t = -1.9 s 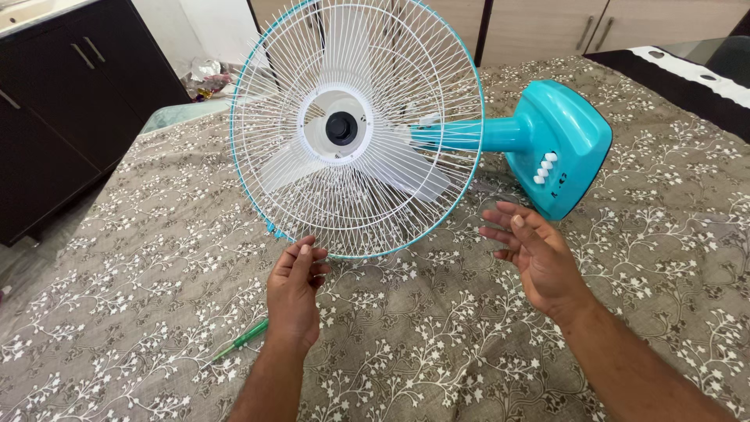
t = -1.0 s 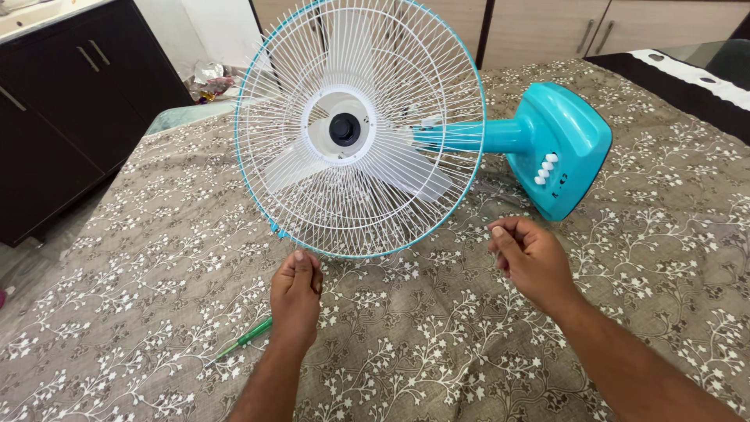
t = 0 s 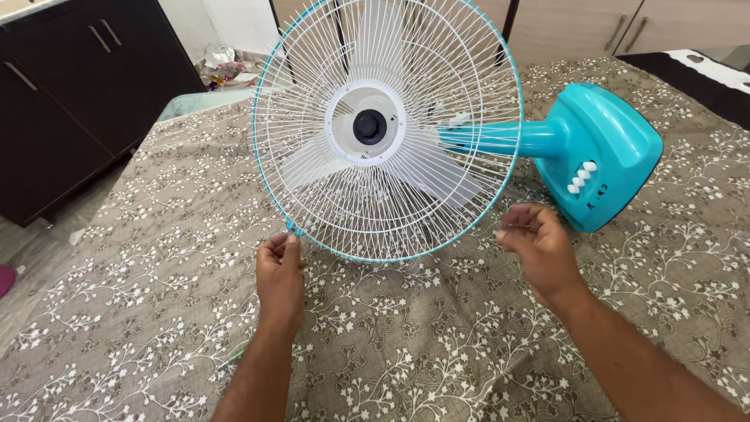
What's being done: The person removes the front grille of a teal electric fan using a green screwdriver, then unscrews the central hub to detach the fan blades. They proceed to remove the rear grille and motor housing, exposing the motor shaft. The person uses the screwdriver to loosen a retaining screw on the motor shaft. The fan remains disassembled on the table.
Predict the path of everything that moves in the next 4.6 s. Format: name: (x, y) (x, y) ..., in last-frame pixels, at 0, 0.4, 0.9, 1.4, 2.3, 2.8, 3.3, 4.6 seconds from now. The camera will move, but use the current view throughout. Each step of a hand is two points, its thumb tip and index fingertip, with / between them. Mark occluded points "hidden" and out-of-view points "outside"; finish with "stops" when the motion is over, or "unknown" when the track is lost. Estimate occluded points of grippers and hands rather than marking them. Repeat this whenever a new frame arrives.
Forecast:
white wire front grille: (364, 123) (368, 128) (369, 131) (376, 134) (394, 152) stops
green screwdriver: (236, 356) (236, 356) (236, 356) (236, 356) (236, 356) (245, 358) (362, 409) (369, 326)
translucent three-blade fan rotor: (370, 127) (373, 131) (374, 134) (378, 138) (390, 154) stops
black hub knob: (370, 127) (373, 131) (374, 134) (378, 138) (390, 154) stops
left hand: (293, 236)/(291, 237) (287, 225)/(273, 228) (297, 221)/(278, 220) (315, 234)/(288, 232) (320, 271)/(283, 263) (273, 334)/(269, 315) (359, 340)/(374, 341) (325, 283)/(330, 280)
right hand: (502, 234)/(510, 213) (499, 222)/(508, 194) (472, 228)/(492, 188) (489, 226)/(502, 181) (519, 203)/(551, 183) (477, 244)/(491, 230) (402, 327)/(390, 317) (398, 326)/(388, 310)

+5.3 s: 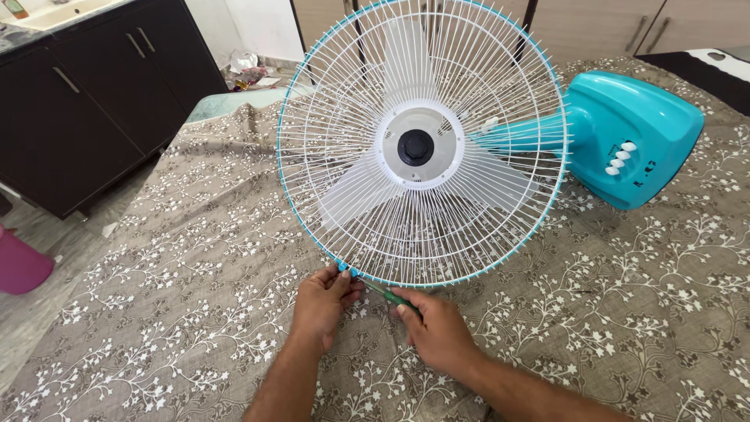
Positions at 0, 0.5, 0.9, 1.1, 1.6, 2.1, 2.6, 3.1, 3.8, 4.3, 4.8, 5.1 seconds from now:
right hand: (401, 309)/(394, 289) (391, 312)/(390, 309) (400, 295)/(400, 307) (399, 292)/(397, 306) (399, 293)/(391, 313) (398, 291)/(392, 314) (396, 290)/(390, 311) (385, 309)/(386, 311) (385, 303)/(386, 310) (386, 301)/(390, 307) (399, 290)/(393, 313) (390, 296)/(388, 311)

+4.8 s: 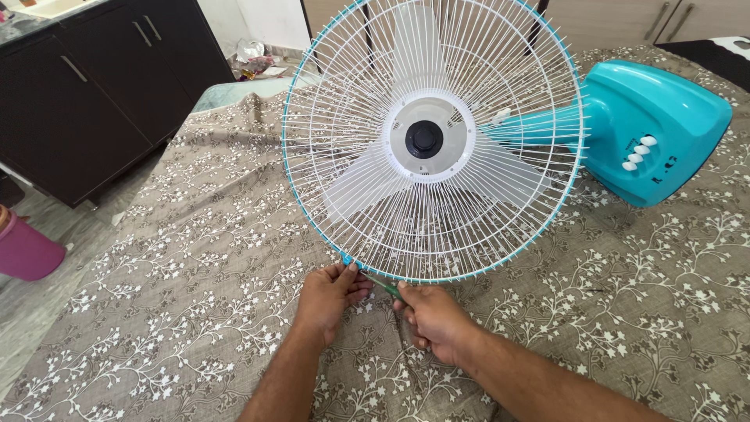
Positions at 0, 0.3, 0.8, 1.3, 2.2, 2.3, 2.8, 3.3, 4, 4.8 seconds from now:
green screwdriver: (389, 288) (385, 287) (391, 293) (378, 299) (291, 282) (292, 290) stops
left hand: (352, 268)/(362, 274) (353, 268)/(363, 274) (353, 267)/(363, 274) (332, 268)/(327, 264) (288, 287)/(271, 265) (300, 279)/(284, 260) (354, 263)/(360, 257) (355, 265)/(361, 257) (355, 270)/(358, 259) (313, 261)/(338, 257)
right hand: (405, 286)/(398, 309) (396, 291)/(394, 307) (403, 283)/(396, 311) (390, 301)/(395, 326) (434, 295)/(437, 276) (432, 301)/(439, 276) (417, 303)/(440, 259) (413, 296)/(419, 276) (422, 291)/(424, 280) (448, 289)/(446, 264)

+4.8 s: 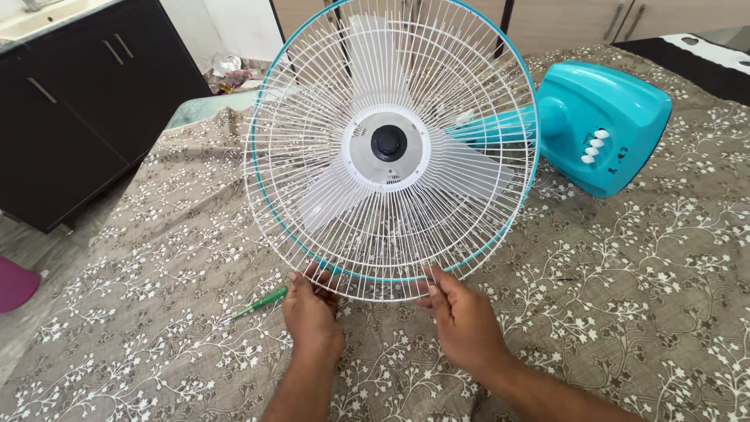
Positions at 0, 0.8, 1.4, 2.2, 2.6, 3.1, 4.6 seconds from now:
teal table fan: (490, 129) (490, 129) (490, 129) (489, 125) (483, 126) (487, 126) (515, 123)
white wire front grille: (387, 148) (366, 118) (154, 133) (177, 208) (187, 203) (181, 193) (181, 193)
translucent three-blade fan rotor: (389, 143) (389, 143) (389, 143) (389, 143) (389, 143) (389, 143) (418, 134)
black hub knob: (389, 143) (389, 143) (389, 143) (389, 143) (389, 143) (389, 143) (418, 132)
left hand: (293, 271)/(318, 266) (278, 261)/(296, 274) (172, 304)/(179, 313) (178, 325)/(178, 320) (195, 303)/(208, 294) (223, 257)/(211, 266) (269, 192)/(301, 189)
right hand: (428, 290)/(424, 265) (428, 310)/(425, 292) (446, 284)/(451, 260) (471, 255)/(501, 228) (471, 242)/(517, 215) (483, 222)/(524, 200) (588, 138)/(549, 149)

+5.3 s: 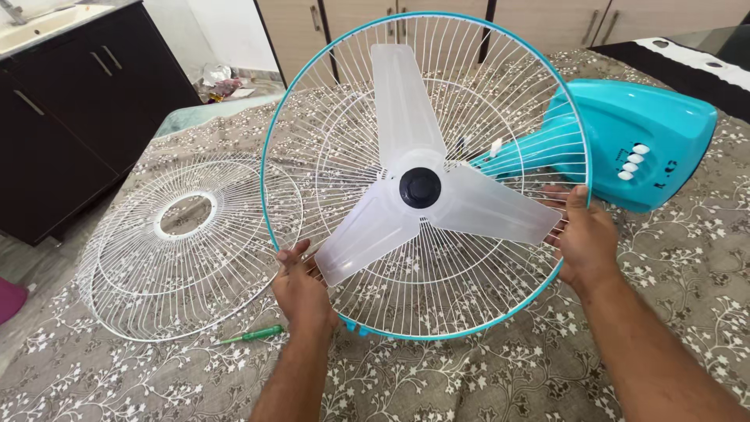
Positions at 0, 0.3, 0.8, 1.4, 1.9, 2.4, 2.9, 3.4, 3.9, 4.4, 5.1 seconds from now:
left hand: (278, 250)/(310, 243) (280, 250)/(304, 242) (368, 234)/(339, 208) (429, 231)/(392, 176) (451, 236)/(398, 196) (424, 250)/(392, 183) (397, 247)/(397, 166) (432, 247)/(386, 178) (434, 255)/(416, 236) (405, 231)/(378, 179) (408, 228)/(391, 183)
right hand: (580, 185)/(548, 193) (574, 195)/(554, 198) (501, 192)/(516, 180) (403, 209)/(440, 190) (393, 201)/(442, 201) (402, 194)/(443, 201) (407, 205)/(439, 186) (404, 190)/(439, 193) (409, 207)/(443, 187) (415, 216)/(431, 179) (416, 218)/(432, 185)

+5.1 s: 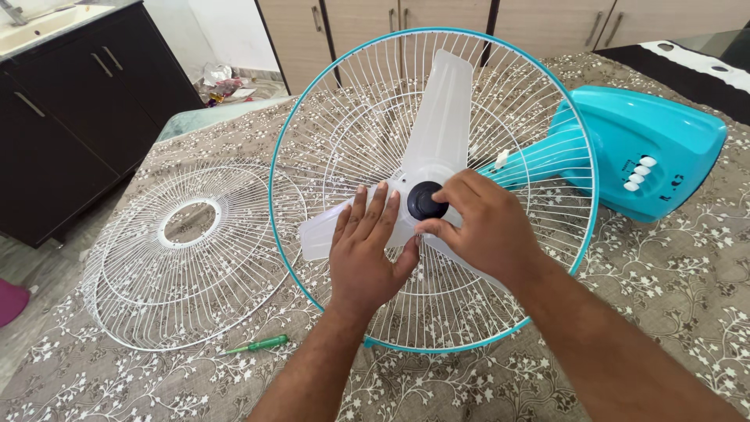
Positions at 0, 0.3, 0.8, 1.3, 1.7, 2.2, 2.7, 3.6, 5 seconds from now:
right hand: (420, 231)/(436, 197) (429, 223)/(422, 198) (432, 223)/(425, 197) (431, 225)/(421, 197) (439, 216)/(420, 199) (438, 219)/(417, 204) (430, 228)/(422, 195) (431, 230)/(420, 197) (437, 219)/(415, 196)

